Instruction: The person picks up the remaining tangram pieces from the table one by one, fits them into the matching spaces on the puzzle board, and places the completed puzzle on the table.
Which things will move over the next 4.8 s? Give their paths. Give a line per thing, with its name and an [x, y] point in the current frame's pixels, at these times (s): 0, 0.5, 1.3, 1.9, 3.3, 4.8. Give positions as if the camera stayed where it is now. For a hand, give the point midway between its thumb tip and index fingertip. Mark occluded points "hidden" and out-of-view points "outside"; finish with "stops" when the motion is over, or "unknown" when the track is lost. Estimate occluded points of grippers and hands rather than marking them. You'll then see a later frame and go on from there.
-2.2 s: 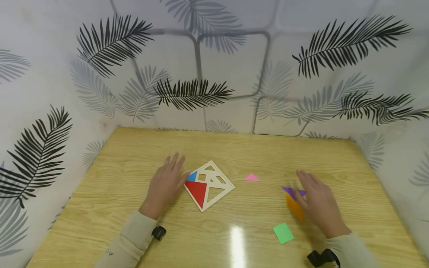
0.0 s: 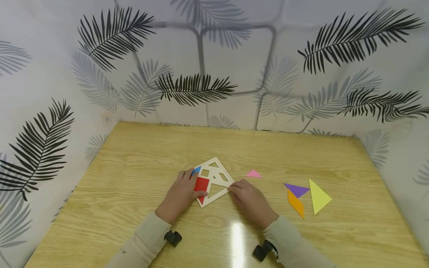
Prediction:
wooden tangram puzzle board: [210, 181] [214, 182] [220, 185] [231, 188] [246, 190] [246, 191]
left hand: [205, 178] [208, 178] [214, 178] [224, 180] [239, 182] [238, 182]
right hand: [229, 187] [232, 191] [236, 198] [244, 203] [259, 206] [291, 198]

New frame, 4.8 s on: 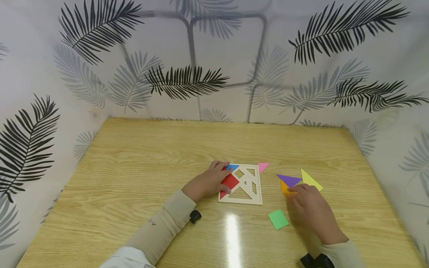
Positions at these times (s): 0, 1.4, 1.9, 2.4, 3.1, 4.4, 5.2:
large yellow triangle piece: [310, 182] [307, 181] [308, 180] [317, 177] [317, 177] [263, 198] [251, 196]
right hand: [284, 189] [303, 186] [302, 187] [312, 186] [317, 180] [263, 196] [252, 196]

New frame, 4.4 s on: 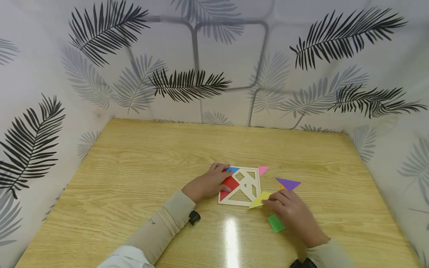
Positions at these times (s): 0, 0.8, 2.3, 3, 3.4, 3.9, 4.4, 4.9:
large yellow triangle piece: [263, 199] [252, 198] [237, 196] stops
right hand: [263, 198] [253, 199] [242, 197] [242, 197] [241, 196] [241, 196] [245, 198] [245, 198]

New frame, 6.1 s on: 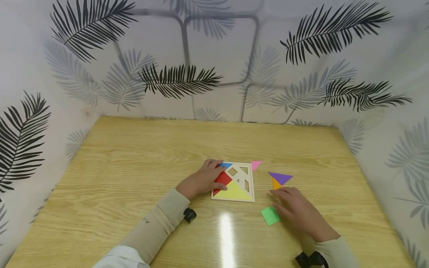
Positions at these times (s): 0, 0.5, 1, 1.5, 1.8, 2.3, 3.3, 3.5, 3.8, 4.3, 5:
orange parallelogram piece: [277, 185] [279, 190] [276, 188] [272, 185] [273, 186] [272, 188] [264, 183] [260, 182] [253, 184] [249, 182] [247, 185]
right hand: [268, 194] [275, 188] [271, 185] [270, 186] [273, 184] [271, 182] [263, 177] [259, 176] [253, 175] [248, 174] [247, 175]

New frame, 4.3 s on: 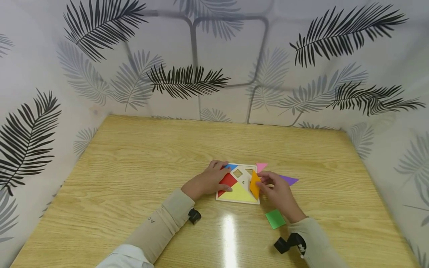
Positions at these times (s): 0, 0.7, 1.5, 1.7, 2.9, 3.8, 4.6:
right hand: [254, 176] [252, 177] [251, 178] [251, 178] [250, 179] [252, 181] [266, 204]

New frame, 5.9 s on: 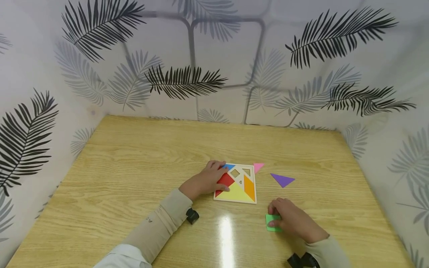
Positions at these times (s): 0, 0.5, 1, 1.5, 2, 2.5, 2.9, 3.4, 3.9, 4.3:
green square piece: [273, 223] [274, 225] [272, 216] [265, 199] [254, 184] [244, 178] [239, 174] [235, 173] stops
right hand: [266, 213] [267, 214] [271, 204] [264, 190] [254, 177] [245, 171] [240, 167] [236, 166] stops

